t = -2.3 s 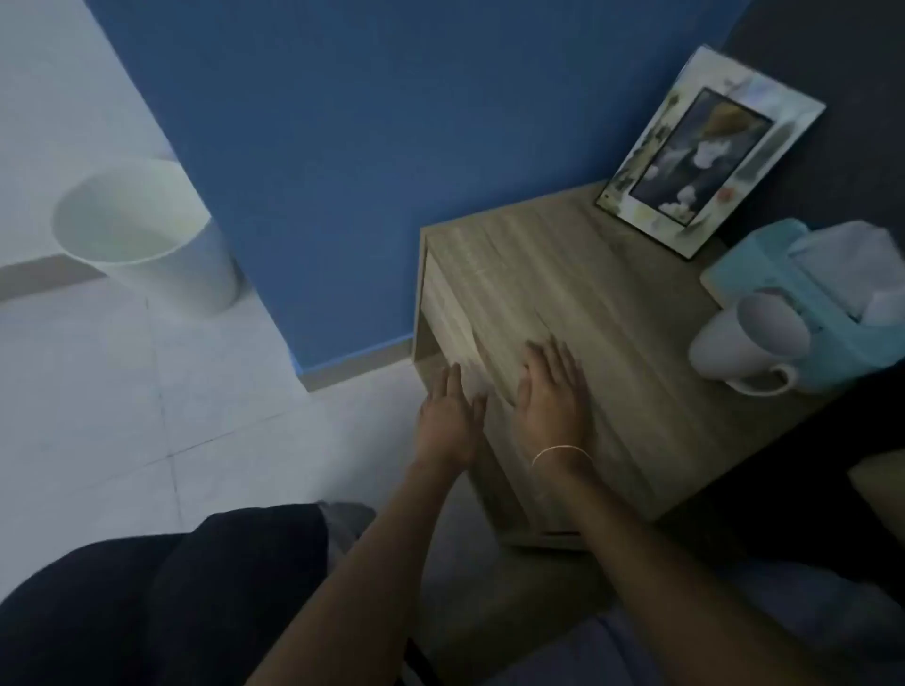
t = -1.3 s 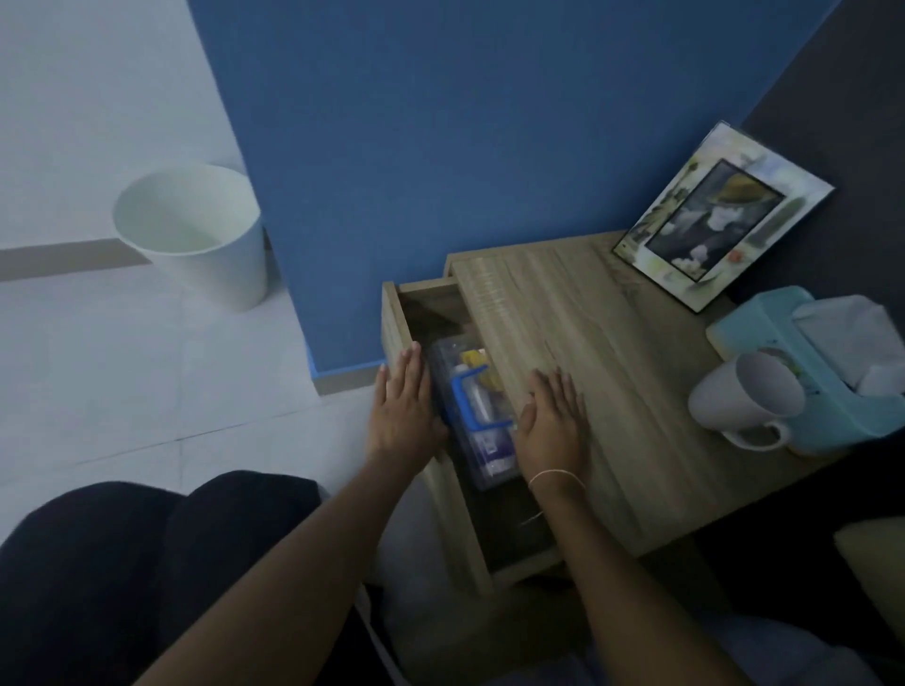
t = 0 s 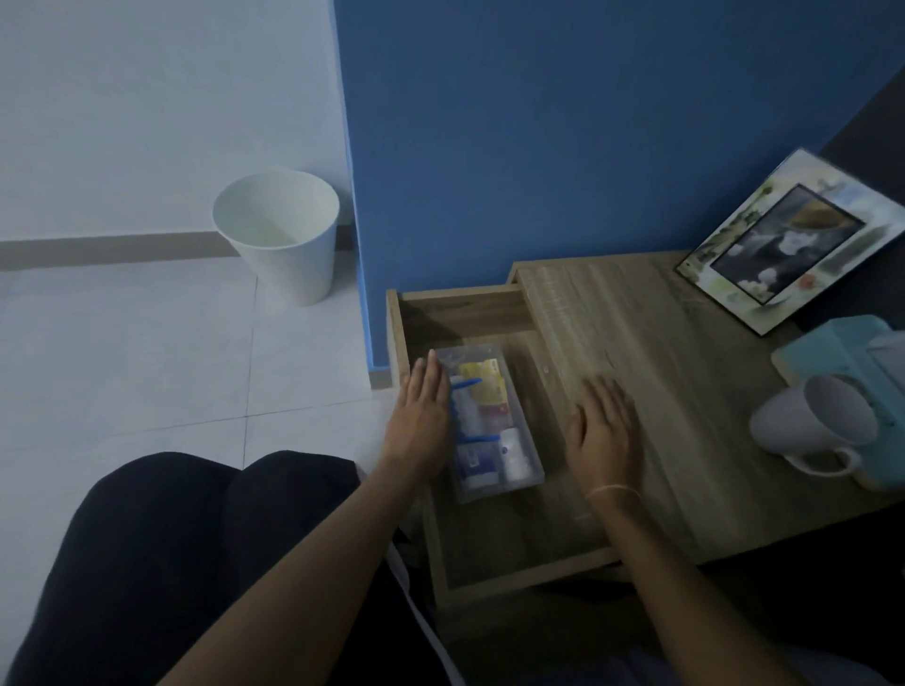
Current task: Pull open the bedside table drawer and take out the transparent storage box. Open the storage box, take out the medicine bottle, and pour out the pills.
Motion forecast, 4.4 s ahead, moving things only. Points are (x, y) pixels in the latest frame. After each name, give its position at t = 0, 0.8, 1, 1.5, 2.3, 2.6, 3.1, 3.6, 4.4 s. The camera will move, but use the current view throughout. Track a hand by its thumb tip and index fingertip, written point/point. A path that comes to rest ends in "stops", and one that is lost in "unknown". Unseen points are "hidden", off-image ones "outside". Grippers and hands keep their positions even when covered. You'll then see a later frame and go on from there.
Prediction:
clear storage box with blue handle: (485, 420) (482, 410) (482, 411) (498, 383) (616, 336) (635, 335) (647, 302) (654, 297) (652, 295)
left hand: (454, 410)/(441, 355) (490, 365)/(455, 328) (491, 364)/(453, 342) (509, 327)/(461, 304) (611, 284)/(559, 258) (608, 288)/(565, 243) (635, 300)/(615, 265) (635, 287)/(619, 239) (619, 304)/(603, 312)
right hand: (579, 409)/(582, 388) (446, 465)/(512, 405) (446, 478)/(517, 404) (465, 459)/(536, 379) (619, 402)/(672, 311) (625, 387)/(680, 311) (643, 336)/(688, 301) (640, 329)/(694, 289) (651, 337)/(702, 307)

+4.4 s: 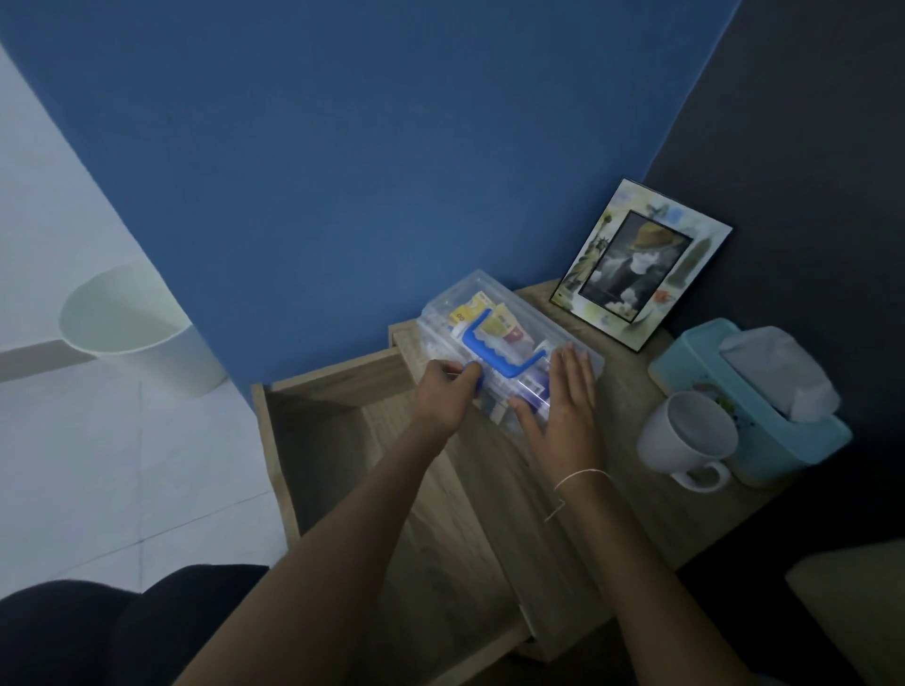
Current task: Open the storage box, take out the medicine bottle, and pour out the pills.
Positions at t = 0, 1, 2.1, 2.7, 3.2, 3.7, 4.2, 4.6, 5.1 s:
left hand: (479, 363)/(469, 372) (470, 371)/(426, 325) (464, 332)/(447, 297) (473, 356)/(448, 313) (472, 360)/(446, 317) (478, 405)/(475, 370) (515, 370)/(519, 343) (523, 349)/(523, 342) (535, 334)/(531, 310)
right hand: (517, 391)/(560, 350) (518, 408)/(584, 351) (572, 331)/(640, 318) (553, 370)/(598, 355) (550, 379)/(594, 364) (540, 463)/(579, 438) (521, 501)/(538, 480) (517, 508)/(539, 484) (517, 504)/(541, 476)

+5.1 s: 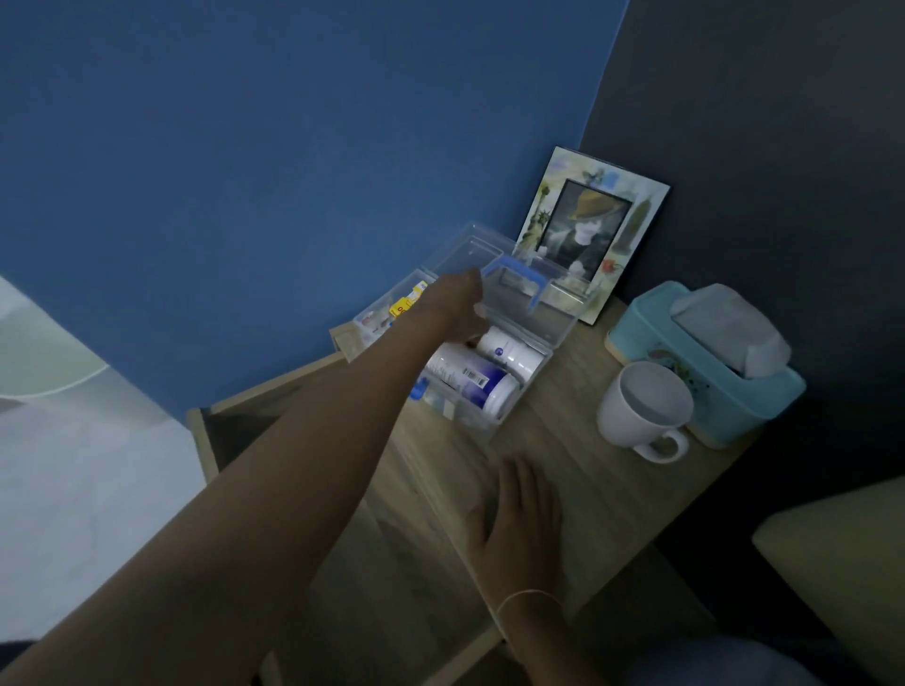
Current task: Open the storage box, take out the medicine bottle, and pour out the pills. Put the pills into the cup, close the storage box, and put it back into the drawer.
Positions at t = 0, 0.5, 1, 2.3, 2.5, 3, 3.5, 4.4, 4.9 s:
small clear pill jar: hidden (416, 442) (445, 503) (476, 495) (479, 496) (498, 490) (519, 552) (528, 557) (528, 557)
round pink jar lid: hidden (424, 427) (450, 486) (480, 475) (481, 477) (478, 447) (476, 526) (484, 529) (484, 529)
left hand: (478, 321)/(472, 296) (431, 453)/(433, 413) (445, 508)/(461, 470) (482, 487)/(498, 453) (496, 491)/(493, 466) (499, 454)/(463, 447) (480, 533)/(478, 494) (468, 482)/(447, 431) (460, 480)/(439, 433)
right hand: (479, 501)/(503, 468) (486, 499)/(481, 479) (465, 489)/(436, 484) (492, 485)/(468, 482) (491, 494)/(476, 486) (507, 503)/(500, 458) (501, 560)/(514, 535) (605, 458)/(658, 439) (612, 425)/(678, 413)

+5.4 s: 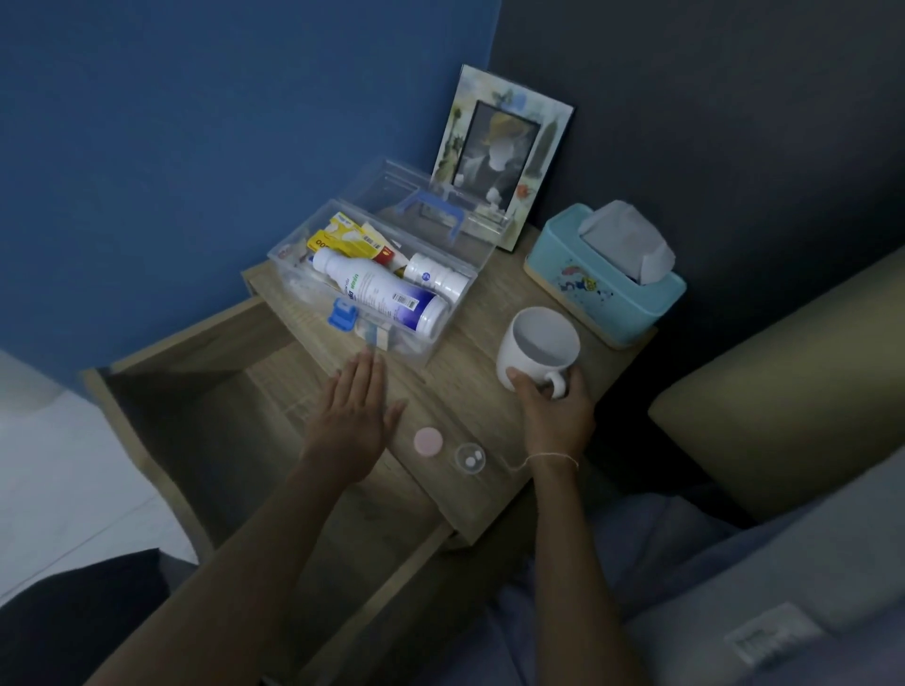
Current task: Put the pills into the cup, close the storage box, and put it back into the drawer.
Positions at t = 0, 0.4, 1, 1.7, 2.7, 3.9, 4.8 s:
white mug: (539, 349) (515, 384) (512, 395) (525, 436) (443, 383) stops
left hand: (400, 398)/(372, 369) (403, 396)/(371, 373) (383, 408)/(373, 361) (360, 434)/(355, 392) (289, 218)/(304, 235) (326, 252)/(284, 211) (341, 298)/(329, 245)
right hand: (511, 371)/(551, 357) (486, 416)/(532, 393) (482, 428)/(523, 401) (465, 418)/(490, 370) (509, 154)/(488, 186) (389, 315)/(402, 256) (384, 315)/(421, 235)

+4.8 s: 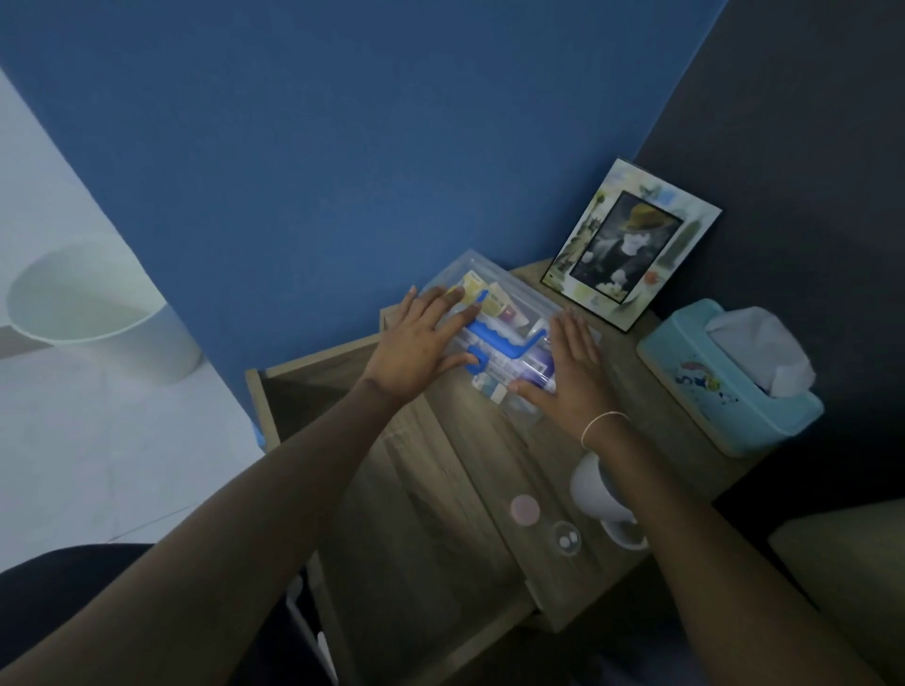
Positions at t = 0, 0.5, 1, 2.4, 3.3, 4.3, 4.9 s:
clear storage box with blue handle: (502, 334) (501, 333) (500, 333) (494, 322) (482, 340) (384, 483) (383, 485)
left hand: (475, 356)/(472, 306) (476, 357)/(471, 305) (477, 366)/(470, 305) (465, 354)/(428, 344) (422, 279)/(417, 281) (334, 422)/(333, 416) (371, 446)/(351, 399)
right hand: (508, 378)/(557, 311) (511, 381)/(554, 312) (512, 380)/(555, 311) (481, 356)/(543, 321) (524, 355)/(527, 362) (395, 525)/(411, 530) (377, 531)/(435, 521)

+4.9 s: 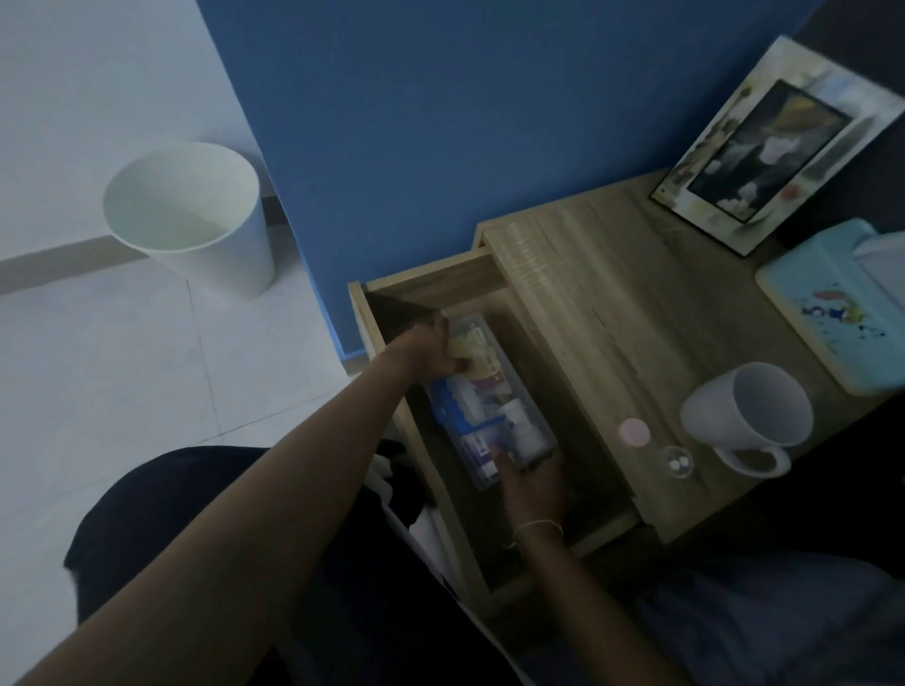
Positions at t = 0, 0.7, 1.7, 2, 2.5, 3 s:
wooden bedside table drawer: (488, 417) (488, 427) (527, 399) stops
left hand: (472, 364)/(447, 318) (418, 332)/(382, 301) (497, 318)/(477, 295) (508, 314)/(506, 294) (538, 304)/(509, 276) (539, 310)/(524, 278)
right hand: (484, 443)/(532, 439) (557, 317)/(572, 285) (565, 318)/(574, 286) (565, 318)/(574, 287) (564, 319)/(573, 288) (564, 317)/(571, 295)

